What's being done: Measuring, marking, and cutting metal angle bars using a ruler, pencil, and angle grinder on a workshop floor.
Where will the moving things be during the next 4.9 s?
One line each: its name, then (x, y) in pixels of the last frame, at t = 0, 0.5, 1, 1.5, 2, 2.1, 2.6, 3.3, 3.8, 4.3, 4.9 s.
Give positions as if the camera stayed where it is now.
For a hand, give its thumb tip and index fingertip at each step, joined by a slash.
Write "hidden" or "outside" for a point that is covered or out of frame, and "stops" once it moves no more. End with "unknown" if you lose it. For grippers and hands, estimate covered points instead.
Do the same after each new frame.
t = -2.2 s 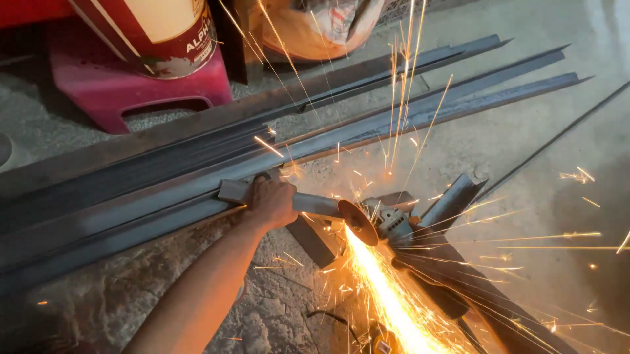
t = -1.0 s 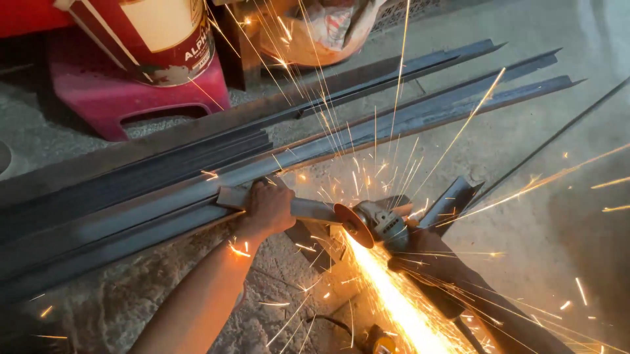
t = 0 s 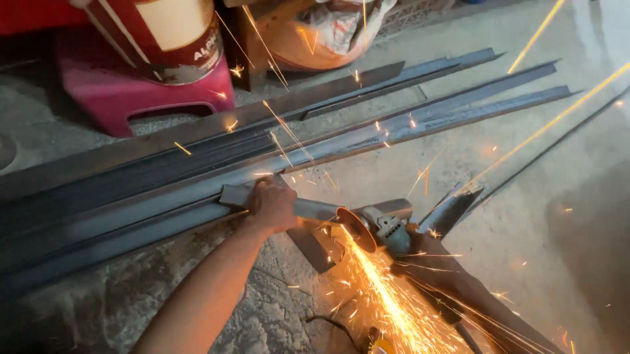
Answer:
right hand: (389, 272)/(400, 252) (397, 271)/(389, 246) (397, 269)/(393, 249) (395, 267)/(389, 244) (393, 270)/(398, 248) (391, 269)/(394, 248) (393, 269)/(398, 251) (399, 275)/(396, 264) (393, 267)/(388, 246) (389, 268)/(385, 240) (392, 270)/(392, 266)

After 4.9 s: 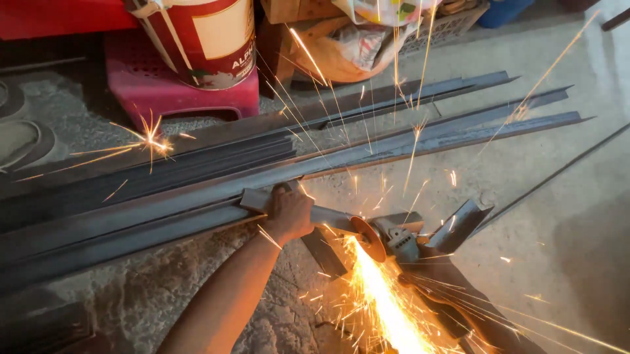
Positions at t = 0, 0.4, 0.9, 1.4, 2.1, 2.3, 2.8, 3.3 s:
angle grinder: (402, 244) (402, 244) (401, 246) (400, 245) (402, 252) (440, 250) (442, 252) (409, 245)
short steel angle bar: (303, 210) (303, 211) (303, 212) (303, 212) (303, 212) (308, 219) (292, 215) (279, 220)
left hand: (309, 223)/(307, 214) (308, 222)/(307, 216) (309, 221)/(308, 213) (310, 226)/(309, 215) (310, 221)/(308, 215) (305, 228)/(307, 221) (281, 219)/(288, 216) (273, 230)/(278, 220)
right hand: (404, 280)/(403, 276) (401, 279)/(401, 271) (402, 278)/(404, 267) (402, 281)/(401, 269) (401, 284)/(404, 239) (421, 266)/(406, 230) (439, 286)/(452, 254) (418, 282)/(431, 234)

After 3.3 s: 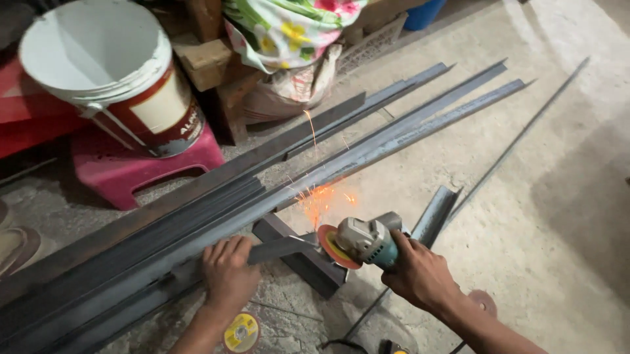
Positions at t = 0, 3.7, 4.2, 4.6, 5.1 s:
short steel angle bar: (251, 256) (306, 268) (292, 266) stops
yellow tape measure: hidden hidden hidden (328, 305) (357, 298)
left hand: (249, 266)/(250, 256) (304, 263)/(316, 277) (321, 299)/(315, 317) (328, 301)/(332, 310) (308, 305)/(299, 305)

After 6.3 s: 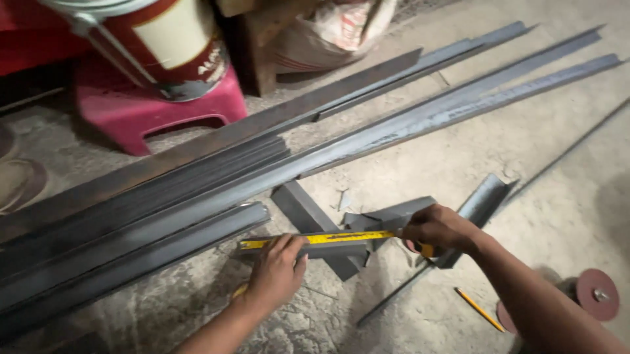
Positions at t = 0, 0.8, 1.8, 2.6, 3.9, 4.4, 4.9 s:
yellow tape measure: (425, 247) (430, 240) (430, 239) (450, 245) (458, 246) (460, 247) (463, 249)
left hand: (306, 257)/(307, 244) (308, 259)/(319, 241) (306, 260)/(319, 242) (307, 258)/(326, 245) stops
right hand: (404, 234)/(412, 245) (396, 237)/(410, 242) (398, 237)/(414, 246) (413, 240)/(433, 244) (416, 243)/(439, 249) (420, 241)/(441, 250) (417, 246)/(445, 251)

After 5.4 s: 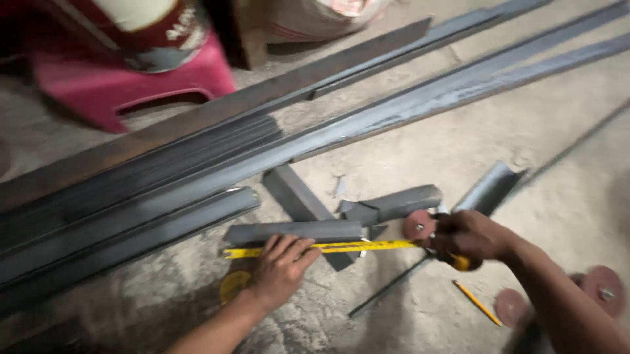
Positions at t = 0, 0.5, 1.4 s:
yellow tape measure: (459, 256) (452, 276) (458, 255)
left hand: (305, 251)/(319, 248) (299, 254)/(316, 250) (356, 285)/(356, 284)

